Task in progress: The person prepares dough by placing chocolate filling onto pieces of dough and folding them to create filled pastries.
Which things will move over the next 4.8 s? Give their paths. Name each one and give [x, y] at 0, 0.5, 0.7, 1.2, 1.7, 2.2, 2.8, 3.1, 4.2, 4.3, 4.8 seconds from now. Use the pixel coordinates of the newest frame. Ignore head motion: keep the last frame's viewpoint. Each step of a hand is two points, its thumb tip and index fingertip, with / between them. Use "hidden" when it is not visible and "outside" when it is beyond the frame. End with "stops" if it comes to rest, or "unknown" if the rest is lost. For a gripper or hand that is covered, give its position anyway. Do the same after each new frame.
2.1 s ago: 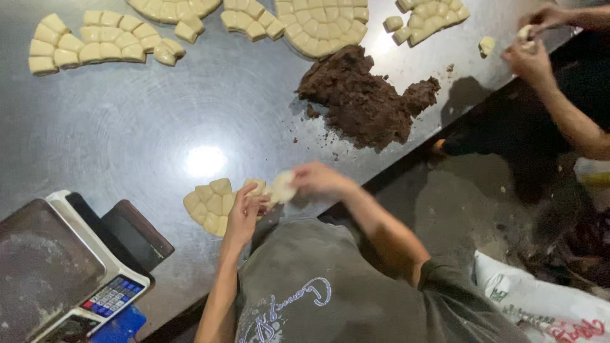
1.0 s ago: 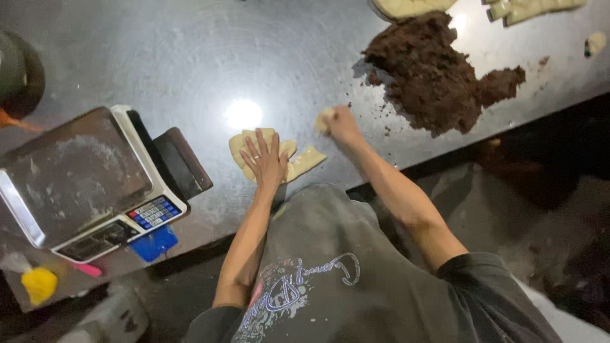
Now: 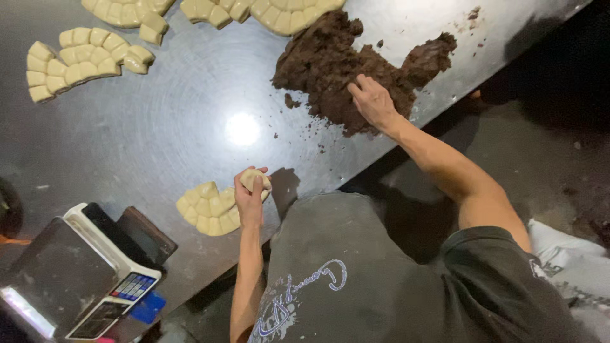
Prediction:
pale dough piece: [254, 180] [287, 136] [276, 126] [283, 129] [273, 155] [215, 214] [218, 204] [225, 202] hidden hidden [288, 182]
lump of chocolate filling: hidden [296, 125] [293, 126] [283, 128] hidden hidden hidden hidden hidden hidden hidden
left hand: [256, 177]/[254, 169] [275, 133]/[284, 123] [276, 128]/[284, 118] [282, 132]/[277, 114] [272, 160]/[258, 135] [194, 205]/[205, 183] [199, 214]/[204, 187] [206, 196]/[224, 188] [162, 238]/[161, 227] [170, 231]/[170, 222] [255, 214]/[244, 193]
right hand: [355, 96]/[351, 87] [304, 128]/[297, 115] [289, 142]/[280, 123] [299, 131]/[293, 117] [276, 155]/[268, 138] [225, 224]/[215, 212] [228, 183]/[227, 183] [224, 192]/[223, 190] [286, 159]/[285, 146] [282, 157]/[282, 146] [291, 180]/[295, 174]

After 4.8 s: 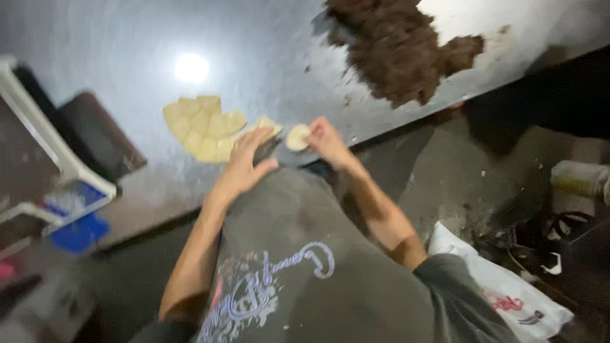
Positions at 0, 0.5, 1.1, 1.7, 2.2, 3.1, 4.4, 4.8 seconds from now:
pale dough piece: [298, 137] [401, 1] hidden hidden hidden hidden hidden hidden
pale dough piece: hidden hidden [222, 118] [290, 104] [276, 130] [310, 100] [293, 110] [271, 140]
left hand: [272, 158]/[266, 130] [240, 140]/[244, 128] [218, 135]/[200, 114] [216, 126]/[194, 108] [277, 126]/[280, 120] [313, 98]/[305, 87] [284, 95]/[294, 75] [242, 129]/[288, 109]
right hand: [305, 136]/[309, 131] [419, 40]/[405, 25] [236, 99]/[232, 90] [287, 111]/[292, 103] [316, 130]/[314, 125] [406, 89]/[399, 80] [300, 113]/[302, 104] [277, 131]/[282, 120]

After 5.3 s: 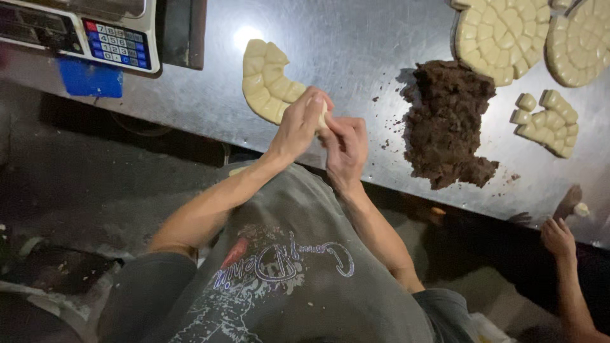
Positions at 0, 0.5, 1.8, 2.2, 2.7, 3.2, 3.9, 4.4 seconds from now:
pale dough piece: [322, 116] [346, 146] [354, 129] [324, 120] hidden hidden hidden hidden
pale dough piece: hidden hidden hidden hidden [335, 127] [319, 129] [350, 139] [368, 141]
left hand: [321, 99]/[330, 109] [362, 129]/[364, 105] [317, 96]/[325, 88] [314, 118]/[314, 114] [297, 100]/[300, 94] [297, 134]/[305, 123] [308, 133]/[304, 128] [354, 138]/[353, 136]
right hand: [327, 130]/[331, 123] [353, 127]/[338, 118] [358, 127]/[368, 126] [327, 127]/[325, 125] outside [324, 133]/[331, 121] [356, 143]/[360, 139] [378, 150]/[382, 139]

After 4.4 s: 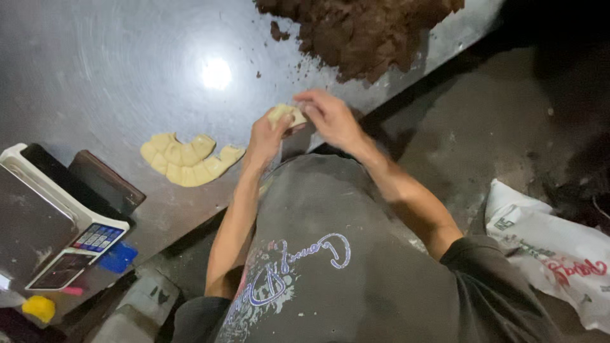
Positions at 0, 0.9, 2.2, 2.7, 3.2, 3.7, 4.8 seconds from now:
pale dough piece: [286, 116] [311, 31] [356, 38] [267, 95] [234, 135] [221, 115] hidden
left hand: [286, 115]/[290, 108] [303, 41]/[287, 18] [367, 42]/[362, 1] [242, 69]/[260, 47] [223, 125]/[226, 71] [216, 101]/[245, 92] [158, 162]/[155, 152]
right hand: [311, 106]/[304, 94] [414, 2]/outside [359, 26]/outside [282, 92]/[269, 67] [251, 96]/[249, 86] [240, 96]/[240, 89] [268, 83]/[261, 65]

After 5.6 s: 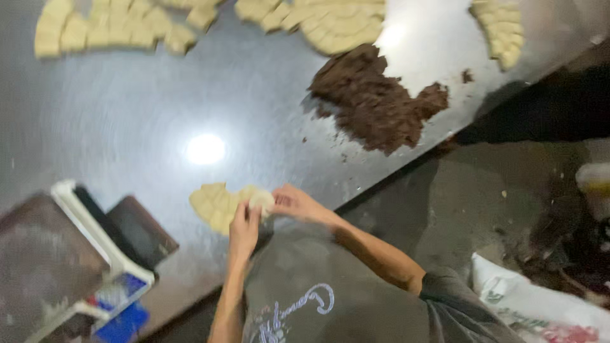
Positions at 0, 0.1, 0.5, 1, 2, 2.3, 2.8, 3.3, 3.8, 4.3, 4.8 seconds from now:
pale dough piece: hidden hidden [284, 202] [274, 210] [332, 189] [326, 165] [352, 140] [367, 118] [367, 110] [377, 118] [356, 142]
lump of chocolate filling: hidden hidden hidden hidden hidden hidden [416, 91] [372, 115] [365, 113] [355, 124] [344, 136]
left hand: [259, 208]/[255, 202] [259, 210]/[254, 198] [272, 206]/[270, 192] [272, 218]/[271, 204] [322, 188]/[313, 173] [315, 159]/[313, 153] [349, 139]/[345, 131] [349, 113]/[363, 113] [360, 108]/[353, 99] [377, 124]/[372, 107] [338, 137]/[354, 129]
right hand: [271, 207]/[269, 201] [280, 199]/[279, 197] [401, 62]/[389, 55] [273, 215]/[272, 195] [336, 192]/[326, 170] [384, 122]/[385, 114] [414, 98]/[411, 83] [377, 120]/[376, 108] [405, 99]/[402, 89] [381, 123]/[381, 108] [358, 140]/[356, 132]

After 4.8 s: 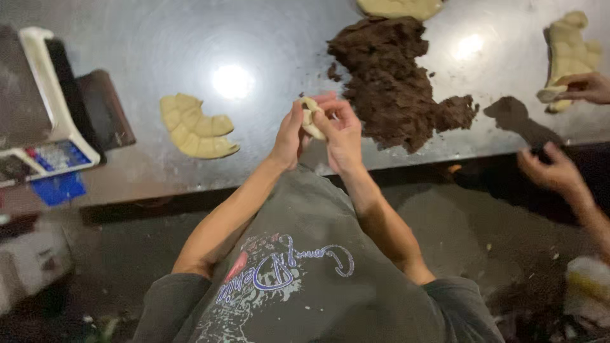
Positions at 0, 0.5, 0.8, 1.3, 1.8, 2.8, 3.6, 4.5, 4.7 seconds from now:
pale dough piece: [312, 117] [235, 144] [227, 143] [259, 147] [278, 149] [252, 152] hidden hidden hidden
pale dough piece: hidden hidden hidden hidden hidden hidden [230, 120] [274, 117] [246, 140]
left hand: [295, 104]/[323, 103] [206, 126]/[254, 121] [225, 142]/[234, 120] [239, 140]/[245, 145] [210, 128]/[201, 104] [237, 166]/[235, 140] [220, 133]/[221, 117] [229, 145]/[213, 112] [249, 142]/[249, 123]
right hand: [317, 116]/[321, 107] [246, 139]/[250, 127] [239, 133]/[238, 126] [242, 141]/[249, 124] [278, 149]/[280, 137] [258, 148]/[262, 146] [323, 6]/[317, 3] [263, 126]/[270, 116] [248, 147]/[250, 125]

